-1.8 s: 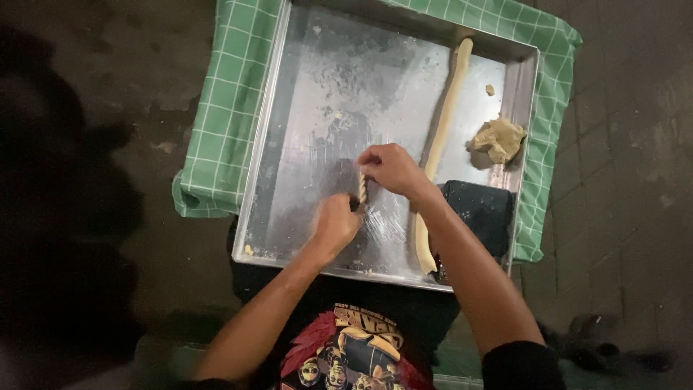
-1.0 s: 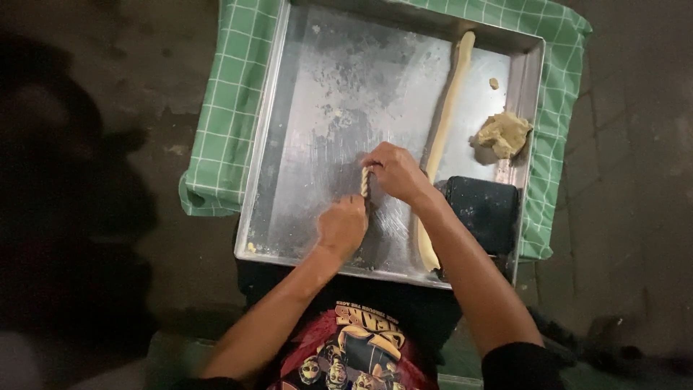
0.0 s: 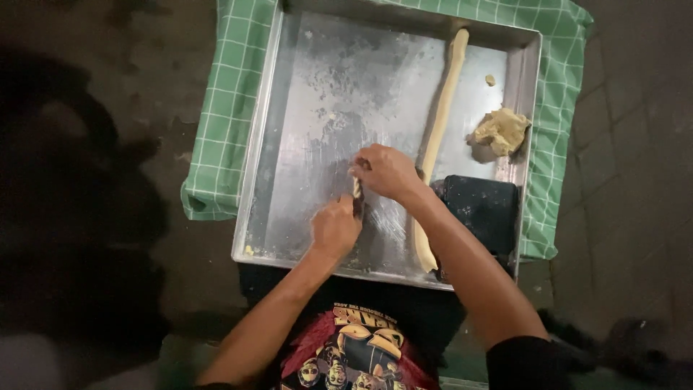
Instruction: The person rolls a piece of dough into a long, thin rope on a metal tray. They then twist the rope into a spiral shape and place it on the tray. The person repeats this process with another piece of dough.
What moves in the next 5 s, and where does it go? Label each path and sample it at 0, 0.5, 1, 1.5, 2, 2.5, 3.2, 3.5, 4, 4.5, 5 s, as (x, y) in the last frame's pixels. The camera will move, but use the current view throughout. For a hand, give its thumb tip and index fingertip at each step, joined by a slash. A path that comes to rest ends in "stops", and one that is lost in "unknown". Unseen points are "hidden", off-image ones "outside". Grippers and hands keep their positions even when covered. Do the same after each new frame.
twisted dough spiral: (356, 188) (352, 180) (271, 110) (264, 94) (265, 94) (264, 99) (266, 105) (266, 107) (259, 103) (272, 114) (272, 114)
left hand: (351, 210)/(347, 207) (348, 202)/(343, 205) (273, 137)/(265, 141) (269, 127)/(264, 129) (269, 126)/(265, 131) (269, 126)/(265, 128) (264, 127)/(265, 130) (264, 125)/(266, 127) (274, 127)/(265, 126) (412, 219)/(407, 224) (426, 255)/(424, 252)
right hand: (353, 172)/(358, 165) (359, 170)/(362, 168) (289, 110)/(288, 107) (280, 94)/(280, 90) (280, 95)/(280, 85) (280, 100)/(272, 84) (285, 94)/(287, 90) (285, 102)/(283, 98) (310, 128)/(307, 116) (439, 271)/(444, 266) (435, 277)/(442, 270)

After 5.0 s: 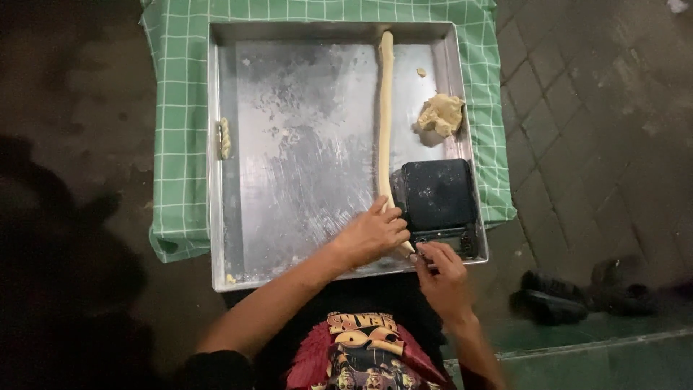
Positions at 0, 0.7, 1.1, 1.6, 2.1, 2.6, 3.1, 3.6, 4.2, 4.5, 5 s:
small dough piece: hidden (406, 242) (404, 246) (406, 248) (416, 251) (453, 206) (454, 205) (383, 217) (355, 238) (356, 214) (347, 216)
left hand: (401, 239)/(398, 237) (394, 243)/(399, 233) (389, 244)/(397, 234) (395, 242)/(396, 234) (406, 242)/(404, 233) (405, 256)/(409, 235) (388, 245)/(385, 240) (374, 223)/(366, 206) (358, 228)/(353, 241) (357, 216)/(354, 213) (349, 210)/(354, 216)
right hand: (412, 257)/(417, 248) (402, 259)/(411, 236) (399, 251)/(396, 240) (398, 247)/(395, 238) (403, 245)/(404, 243) (453, 203)/(463, 187) (456, 210)/(467, 201) (387, 214)/(387, 209) (351, 252)/(346, 229) (353, 216)/(358, 214) (344, 222)/(347, 219)

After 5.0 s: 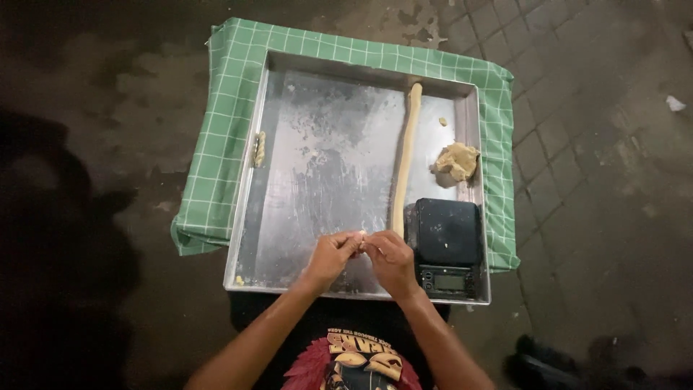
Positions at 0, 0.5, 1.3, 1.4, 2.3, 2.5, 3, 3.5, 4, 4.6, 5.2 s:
left hand: (366, 233)/(369, 240) (361, 236)/(364, 246) (364, 241)/(371, 242) (363, 237)/(368, 242) (363, 239)/(368, 243) (364, 233)/(369, 242) (373, 248)/(379, 248) (361, 244)/(362, 259) (355, 237)/(370, 245) (364, 244)/(381, 244) (371, 252)/(361, 269)
right hand: (359, 243)/(363, 241) (360, 244)/(364, 241) (366, 239)/(371, 237) (363, 241)/(364, 238) (361, 248)/(364, 241) (360, 242)/(362, 240) (365, 245)/(369, 241) (359, 249)/(364, 246) (356, 251)/(362, 236) (369, 241)/(367, 238) (357, 265)/(361, 232)

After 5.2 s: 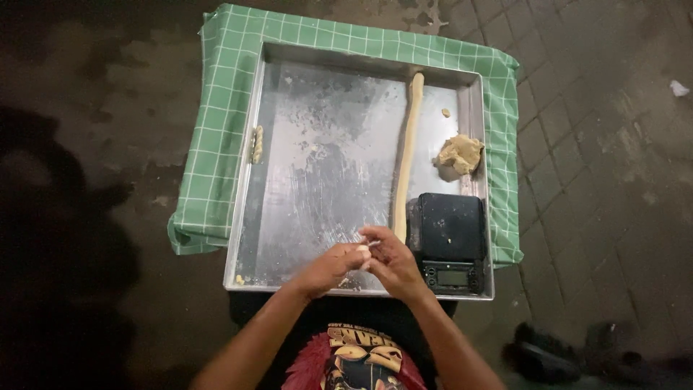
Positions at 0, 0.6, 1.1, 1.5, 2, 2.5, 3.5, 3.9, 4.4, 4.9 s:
left hand: (374, 252)/(364, 269) (365, 235)/(374, 258) (370, 242)/(374, 237) (362, 238)/(371, 250) (374, 252)/(388, 244) (373, 246)/(370, 266) (374, 256)/(377, 272) (368, 243)/(374, 263) (369, 254)/(388, 253) (372, 244)/(384, 266)
right hand: (359, 263)/(363, 229) (361, 247)/(363, 237) (359, 252)/(363, 247) (360, 252)/(367, 246) (369, 250)/(368, 242) (361, 261)/(366, 250) (364, 262)/(363, 253) (364, 257)/(368, 247) stops

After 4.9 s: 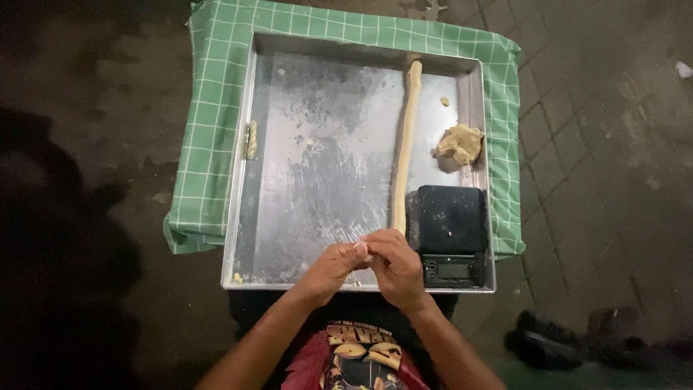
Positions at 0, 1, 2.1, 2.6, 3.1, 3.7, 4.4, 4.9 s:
left hand: (370, 241)/(382, 262) (374, 254)/(373, 270) (375, 252)/(382, 244) (374, 251)/(377, 261) (366, 244)/(374, 260) (368, 248)/(381, 264) (371, 261)/(388, 256) (375, 258)/(372, 272)
right hand: (362, 252)/(363, 246) (365, 258)/(361, 245) (368, 251)/(366, 240) (366, 258)/(366, 238) (358, 263)/(363, 246) (368, 266)/(362, 243) (370, 253)/(368, 245) (367, 261)/(372, 236)

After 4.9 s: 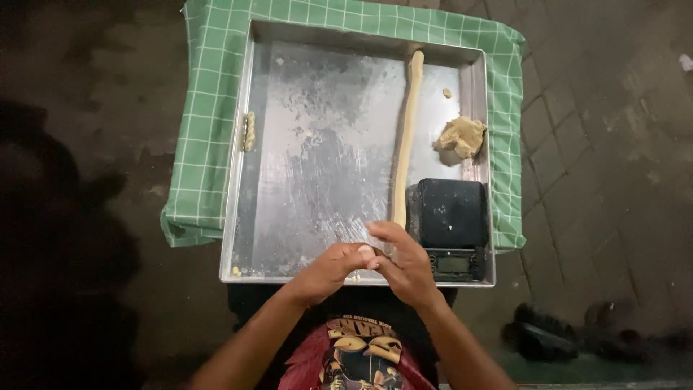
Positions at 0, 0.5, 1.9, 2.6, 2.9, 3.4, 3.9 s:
left hand: (375, 253)/(372, 267) (369, 243)/(378, 260) (375, 261)/(394, 252) (369, 250)/(383, 256) (372, 260)/(388, 262) (369, 238)/(369, 204) (340, 210)/(334, 178)
right hand: (367, 256)/(372, 230) (357, 261)/(362, 247) (368, 264)/(369, 257) (363, 265)/(372, 256) (364, 265)/(365, 255) (376, 241)/(366, 187) (389, 222)/(374, 185)

